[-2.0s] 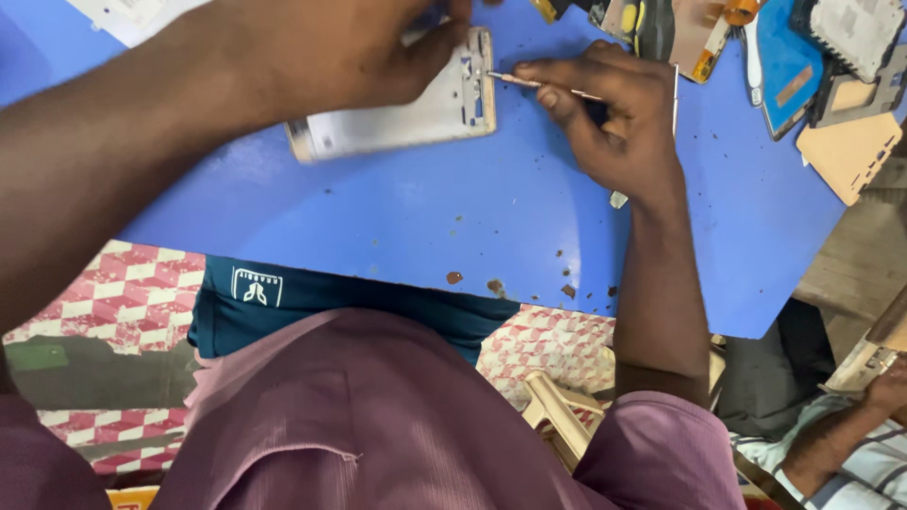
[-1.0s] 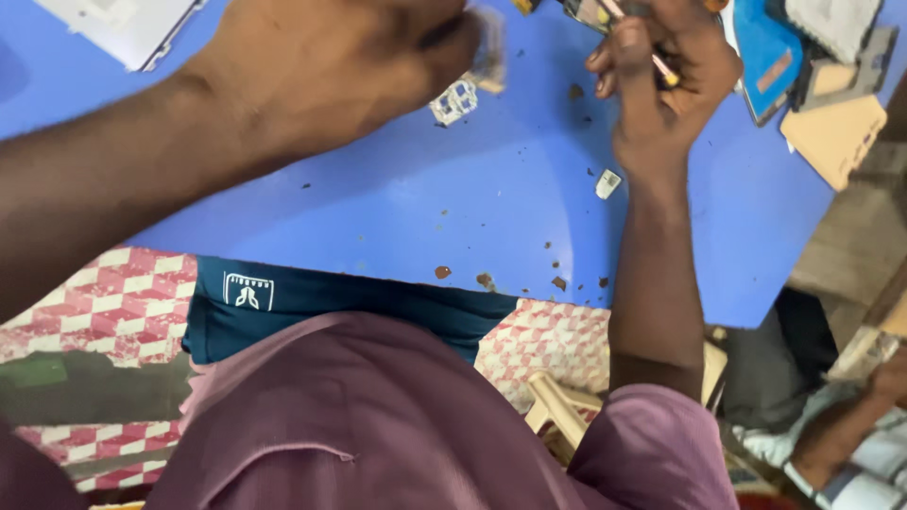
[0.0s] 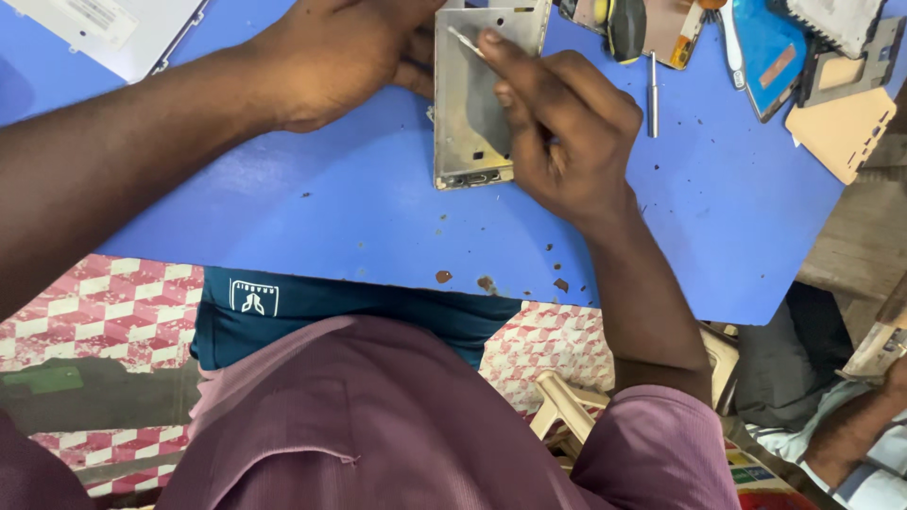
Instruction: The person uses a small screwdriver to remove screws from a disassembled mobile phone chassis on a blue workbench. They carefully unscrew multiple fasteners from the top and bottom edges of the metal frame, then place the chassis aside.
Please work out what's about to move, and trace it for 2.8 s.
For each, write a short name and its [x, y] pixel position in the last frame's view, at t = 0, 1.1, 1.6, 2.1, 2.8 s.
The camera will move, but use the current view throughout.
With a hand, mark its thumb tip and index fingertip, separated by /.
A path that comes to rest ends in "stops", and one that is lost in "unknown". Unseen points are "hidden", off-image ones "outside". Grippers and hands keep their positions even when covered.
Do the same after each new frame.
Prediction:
silver metal phone chassis: [482, 88] [467, 89] [468, 86] [462, 89] [460, 92]
small rose-gold screwdriver: [507, 74] [477, 118] [471, 105] [468, 108] [468, 126]
left hand: outside/[478, 30] outside/[431, 39] [422, 41]/[410, 38] [420, 35]/[407, 37] [411, 29]/[400, 71]
right hand: [508, 85]/[488, 48] [479, 123]/[442, 92] [468, 105]/[451, 75] [464, 112]/[443, 84] [455, 130]/[443, 113]

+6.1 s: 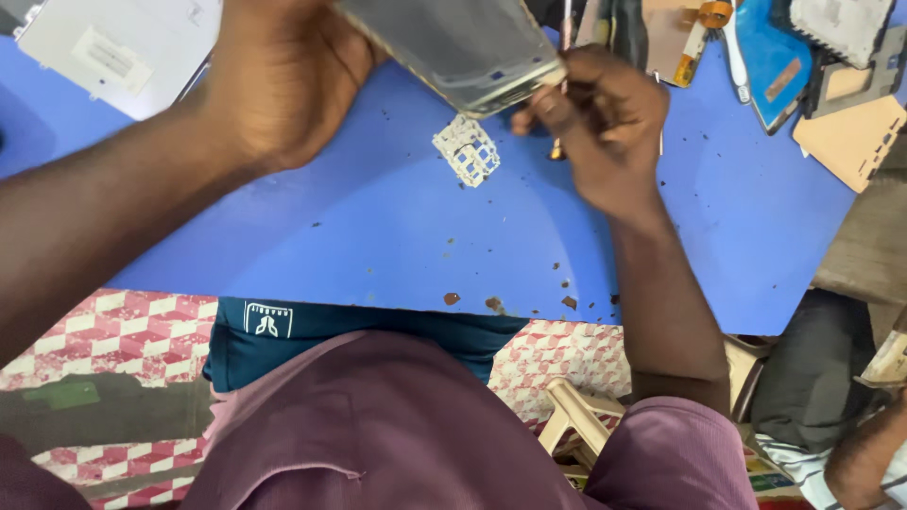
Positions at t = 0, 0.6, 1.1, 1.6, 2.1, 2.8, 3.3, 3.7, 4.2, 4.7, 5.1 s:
silver metal phone chassis: [446, 31] [461, 175] [456, 166] [458, 172] [455, 173] [461, 167] [465, 165] [467, 171] [470, 171] [472, 165] [462, 172]
small rose-gold screwdriver: [563, 78] [575, 85] [565, 126] [558, 124] [553, 123] [555, 120] [553, 119] [555, 122] [555, 123] [549, 117] [542, 119]
right hand: [548, 92]/[544, 72] [548, 105]/[553, 47] [538, 105]/[535, 79] [539, 110]/[523, 86] [526, 108]/[522, 93] [522, 108]/[523, 94] [522, 110]/[524, 100] [527, 109]/[530, 99] [533, 112]/[530, 97] [535, 120]/[527, 95] [532, 114]/[528, 102]

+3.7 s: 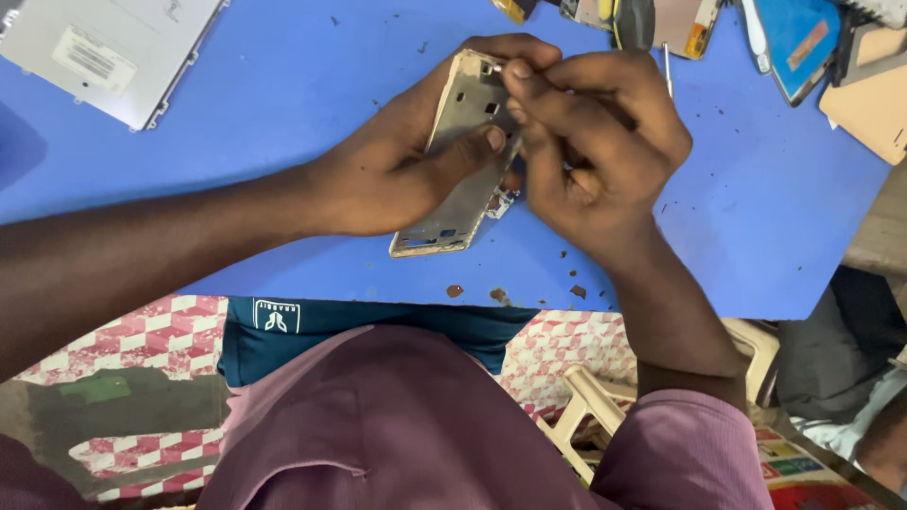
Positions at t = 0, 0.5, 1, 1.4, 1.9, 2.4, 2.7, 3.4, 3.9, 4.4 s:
silver metal phone chassis: [458, 156] [461, 156] [462, 150] [452, 157] [461, 136] [460, 122] [462, 123] [476, 117] [518, 141] [486, 147]
small rose-gold screwdriver: [550, 99] [550, 99] [544, 94] [535, 96] [603, 79] [590, 85] [587, 78] [580, 75] [574, 77] [511, 117]
left hand: [500, 133]/[538, 57] [498, 138]/[539, 64] [499, 125]/[533, 51] [498, 135]/[532, 66] [494, 101]/[536, 65] [488, 86]/[531, 89] [488, 87]/[529, 78] [500, 104]/[534, 53] [485, 109]/[513, 42] [420, 191]/[439, 76]
right hand: [520, 86]/[521, 74] [527, 89]/[521, 72] [530, 98]/[518, 70] [526, 91]/[519, 78] [574, 62]/[592, 38] [559, 70]/[567, 38] [563, 62]/[568, 29] [546, 80]/[564, 40] [547, 77]/[556, 38] [494, 111]/[491, 89]

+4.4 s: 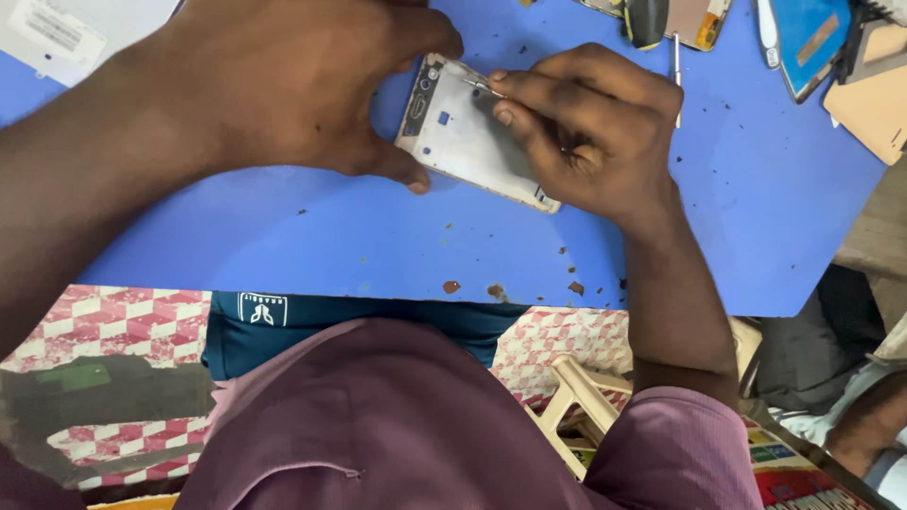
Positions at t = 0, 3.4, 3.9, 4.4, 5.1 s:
right hand: [503, 100]/[502, 76] [478, 86]/[485, 83] [482, 96]/[483, 92] [470, 98]/[480, 95] [469, 96]/[476, 94]

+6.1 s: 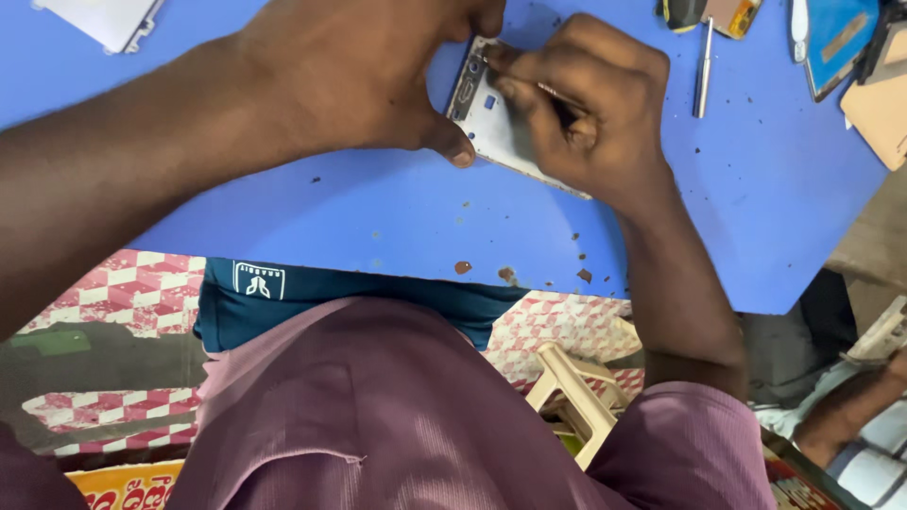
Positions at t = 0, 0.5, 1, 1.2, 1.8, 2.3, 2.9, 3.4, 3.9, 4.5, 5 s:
small rose-gold screwdriver: [548, 89] [554, 77] [539, 104] [549, 81] [544, 93] [542, 101] [558, 87] [559, 92] [555, 97] [544, 108] [573, 83]
right hand: [510, 74]/[516, 66] [515, 64]/[515, 50] [504, 83]/[495, 77] [515, 73]/[508, 57] [511, 79]/[508, 69] [519, 84]/[511, 77] [524, 82]/[516, 75] [517, 84]/[513, 70] [524, 100]/[514, 92] [520, 103]/[508, 92] [533, 73]/[526, 55]

